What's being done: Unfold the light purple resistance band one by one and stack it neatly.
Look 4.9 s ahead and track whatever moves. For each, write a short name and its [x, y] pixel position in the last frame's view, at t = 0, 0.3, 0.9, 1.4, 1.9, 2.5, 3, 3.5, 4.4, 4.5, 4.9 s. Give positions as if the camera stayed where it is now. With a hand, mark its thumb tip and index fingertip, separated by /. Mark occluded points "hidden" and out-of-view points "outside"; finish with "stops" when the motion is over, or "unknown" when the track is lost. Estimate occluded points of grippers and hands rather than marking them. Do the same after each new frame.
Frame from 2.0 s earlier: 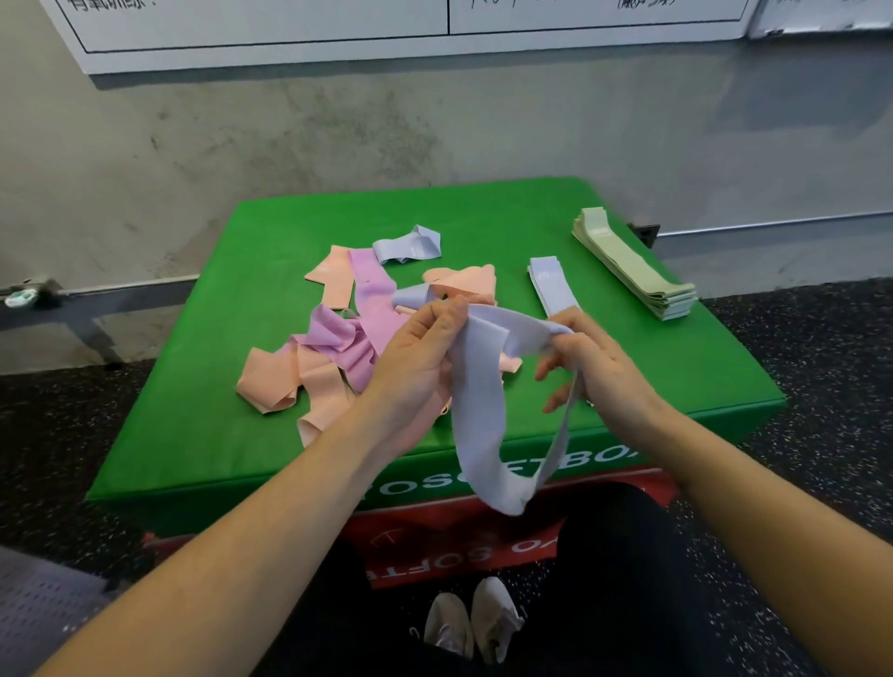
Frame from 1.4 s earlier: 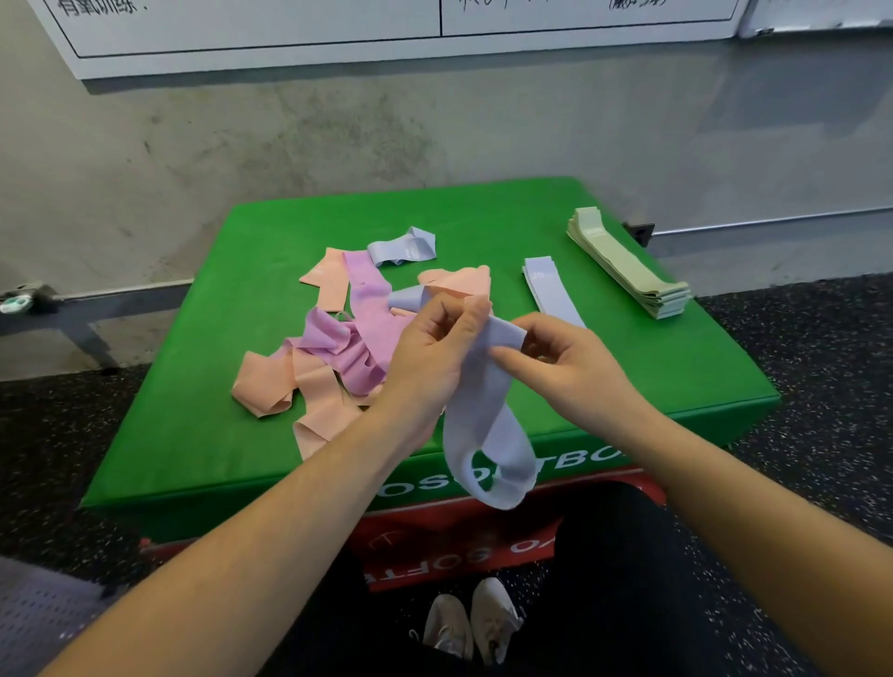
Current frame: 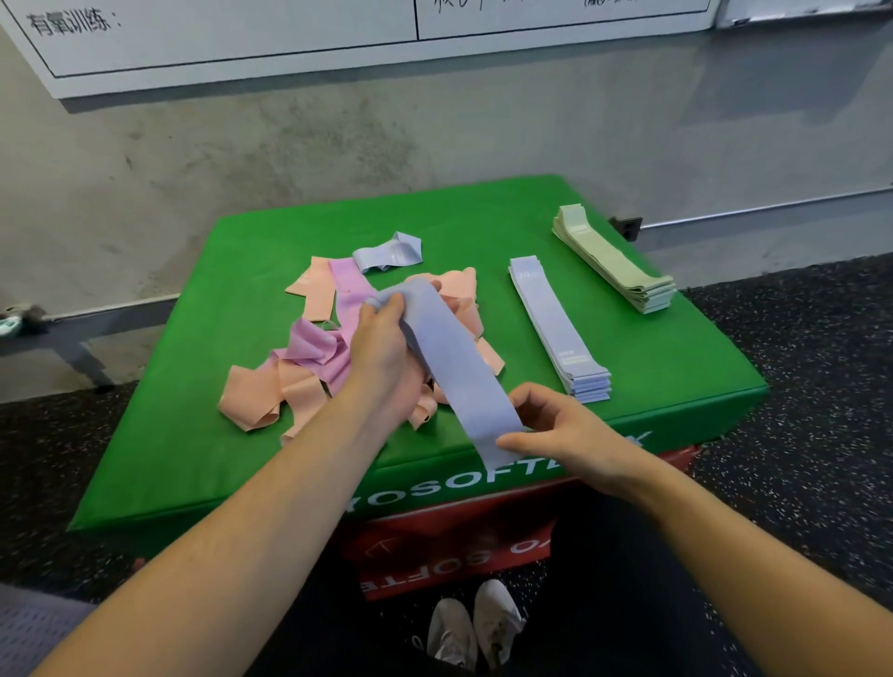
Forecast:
light purple resistance band: [458, 370] [458, 357] [473, 326] [514, 312] [532, 288] [553, 324] [548, 332] [548, 335] [543, 307] stops
left hand: [400, 302]/[420, 292] [399, 298]/[416, 288] [442, 304]/[431, 276] [475, 254]/[479, 256] [505, 238]/[504, 233] [525, 261]/[527, 253] [516, 261]/[524, 252] [517, 266]/[525, 249] [507, 278]/[514, 276] [482, 285]/[489, 282] [368, 321]/[369, 308]
right hand: [495, 441]/[501, 423] [508, 406]/[525, 395] [563, 412]/[525, 382] [586, 355]/[573, 353] [615, 318]/[614, 315] [590, 374]/[583, 371] [593, 382]/[586, 376] [591, 380]/[584, 374] [589, 358]/[578, 341] [574, 356]/[564, 342] [479, 332]/[470, 326]

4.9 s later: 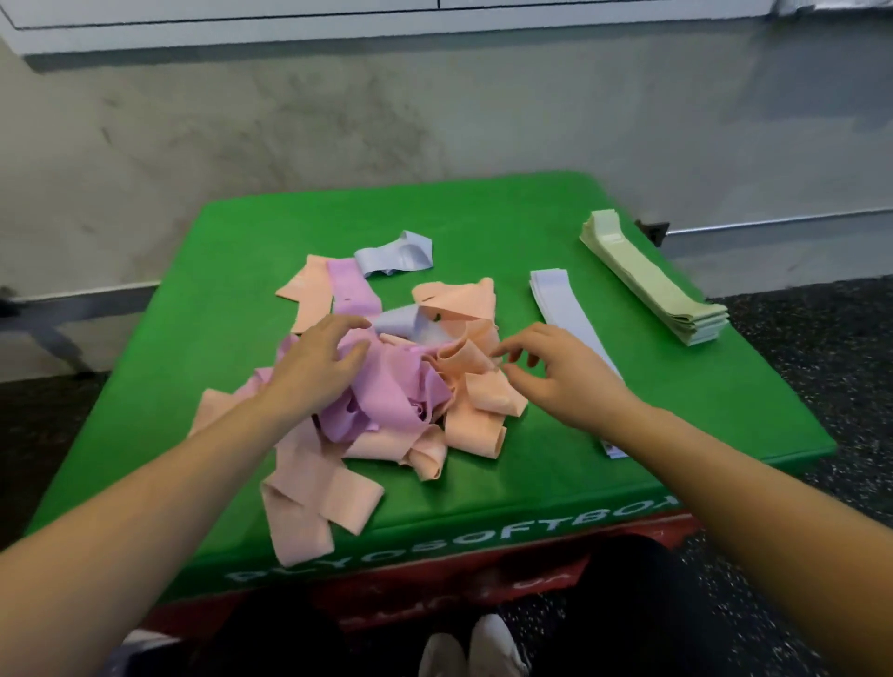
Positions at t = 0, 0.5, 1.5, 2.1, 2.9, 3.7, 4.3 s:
light purple resistance band: [396, 255] [396, 255] [380, 263] [390, 311] [488, 357] [470, 423] [486, 412]
left hand: [369, 343]/[371, 326] [362, 345]/[365, 341] [360, 347]/[354, 322] [390, 367]/[371, 328] [415, 313]/[421, 331] [410, 420]/[403, 372] [461, 412]/[457, 418]
right hand: [504, 369]/[493, 360] [406, 293]/[393, 288] [369, 291]/[387, 291] [375, 290]/[399, 302] [500, 401]/[497, 377] [584, 342]/[569, 337] [558, 340]/[535, 333]

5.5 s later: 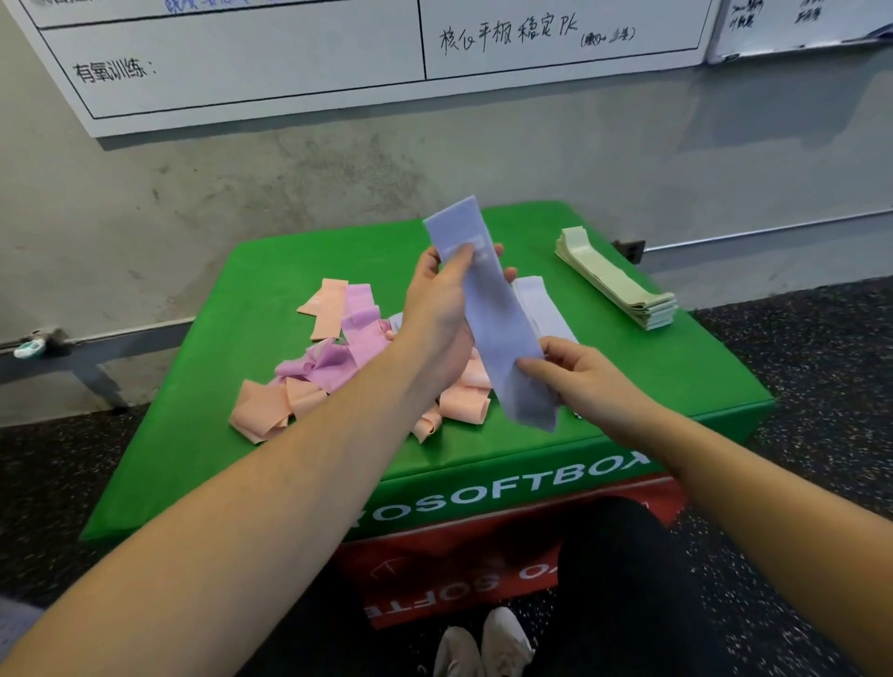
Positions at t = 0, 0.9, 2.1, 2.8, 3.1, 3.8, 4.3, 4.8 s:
light purple resistance band: [495, 318] [550, 316] [561, 328] [558, 339] [560, 343] [553, 333] stops
light purple resistance band: [396, 322] [396, 322] [396, 322] [396, 322] [396, 322] [396, 322] [396, 322] [416, 336]
left hand: [473, 250]/[473, 245] [506, 264]/[503, 256] [521, 275]/[523, 264] [524, 283]/[524, 273] [554, 294]/[529, 275] [539, 278]/[525, 265] [426, 298]/[429, 292] [398, 374]/[401, 360]
right hand: [518, 361]/[516, 371] [606, 357]/[605, 358] [602, 388]/[595, 382] [602, 394]/[595, 387] [604, 396]/[593, 387] [609, 377]/[599, 367] [541, 362]/[530, 358] [418, 321]/[409, 318]

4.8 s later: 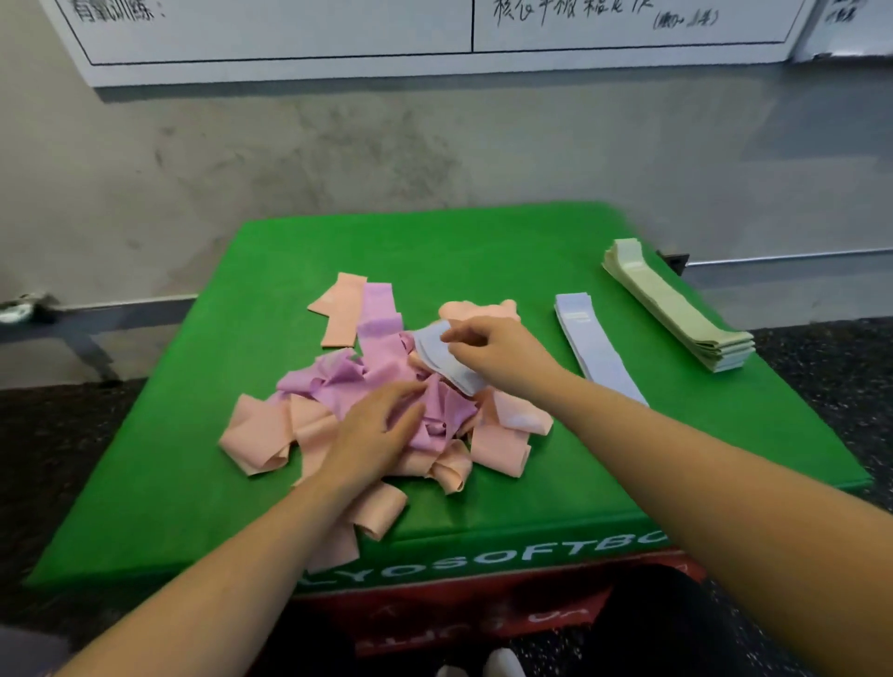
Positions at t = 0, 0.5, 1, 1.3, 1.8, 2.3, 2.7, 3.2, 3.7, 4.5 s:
light purple resistance band: [444, 355] [439, 359] [481, 385] [505, 409] [553, 394] [573, 395] [558, 413] [653, 385] [688, 415] [685, 394]
left hand: [424, 406]/[426, 386] [424, 407]/[409, 362] [431, 396]/[423, 358] [470, 390]/[471, 337] [532, 373]/[535, 375] [485, 374]/[469, 364] [493, 354]/[519, 292] [602, 347]/[656, 258] [657, 279]/[638, 280] [643, 275]/[649, 275]
right hand: [453, 345]/[441, 340] [443, 377]/[442, 377] [527, 384]/[536, 391] [562, 351]/[573, 378] [593, 344]/[580, 343] [643, 386]/[647, 386] [620, 469]/[625, 471] [631, 342]/[639, 325] [675, 322]/[671, 317] [704, 334]/[698, 340]

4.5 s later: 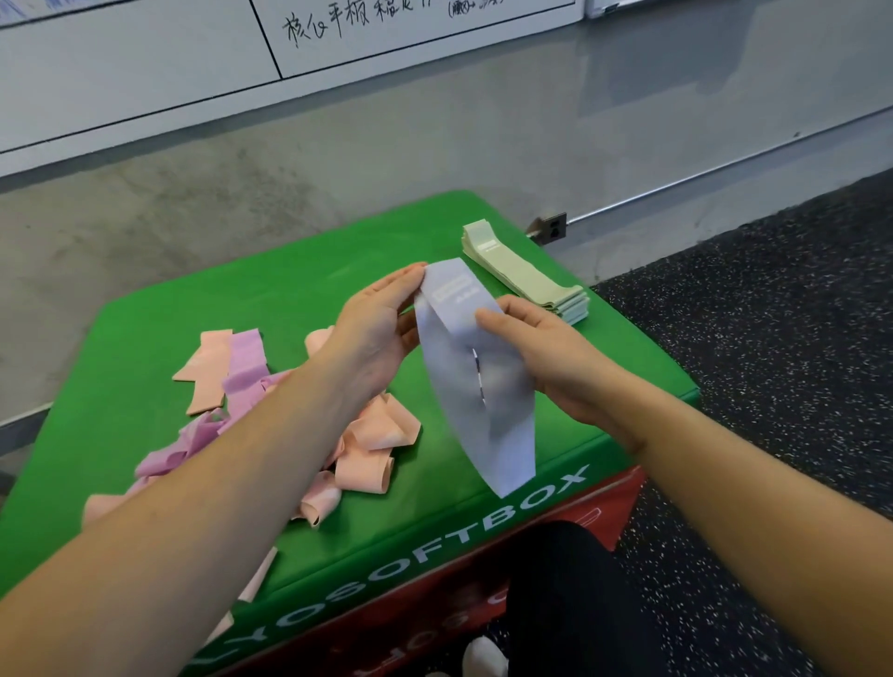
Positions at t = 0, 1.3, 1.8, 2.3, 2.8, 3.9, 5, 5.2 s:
light purple resistance band: [477, 374] [468, 353] [465, 345] [466, 350] [468, 355] [465, 356] hidden hidden
stack of light purple bands: [140, 464] [140, 464] [140, 464] [140, 464] [140, 464] [472, 331] [457, 350] [500, 372]
left hand: [424, 272]/[431, 270] [407, 268]/[402, 247] [413, 267]/[413, 259] [420, 280]/[414, 280] [423, 291]/[419, 289] [427, 313]/[434, 295] [393, 348]/[403, 320] [438, 369]/[439, 356]
right hand: [475, 315]/[472, 323] [478, 383]/[478, 389] [504, 383]/[500, 383] [497, 403]/[492, 390] [500, 401]/[497, 407] [487, 400]/[507, 392] [575, 367]/[545, 339] [612, 381]/[579, 357]

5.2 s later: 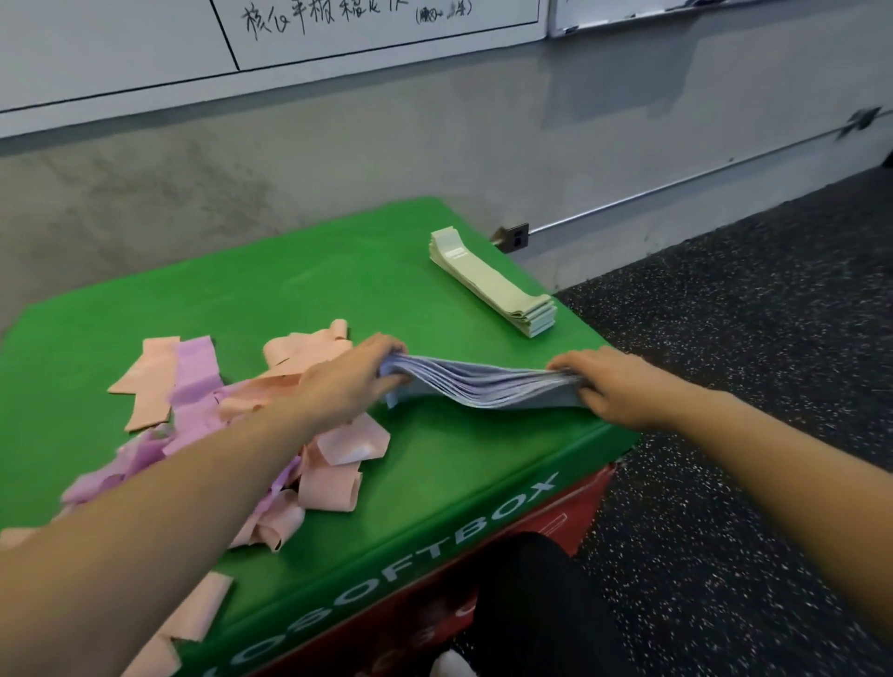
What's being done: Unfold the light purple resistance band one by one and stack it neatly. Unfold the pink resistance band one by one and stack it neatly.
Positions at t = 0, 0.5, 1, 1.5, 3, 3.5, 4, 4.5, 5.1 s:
stack of light purple bands: [481, 384] [481, 380] [488, 383] [470, 350] [436, 300] stops
pink resistance band: [353, 440] [353, 440] [353, 440] [353, 440] [353, 440] [350, 435] [382, 434] [415, 449] [413, 488]
left hand: [409, 378]/[409, 365] [399, 385]/[396, 363] [396, 389]/[413, 353] [387, 302]/[373, 274] [373, 298]/[378, 290] [316, 475]/[323, 413] [286, 494]/[290, 459] [345, 488]/[349, 429] [389, 503]/[372, 427]
right hand: [581, 389]/[549, 365] [579, 392]/[557, 356] [591, 395]/[564, 353] [557, 385]/[555, 364] [482, 384]/[470, 366] [361, 458]/[356, 423] [405, 405]/[401, 412] [441, 406]/[436, 397] [388, 431]/[378, 409]

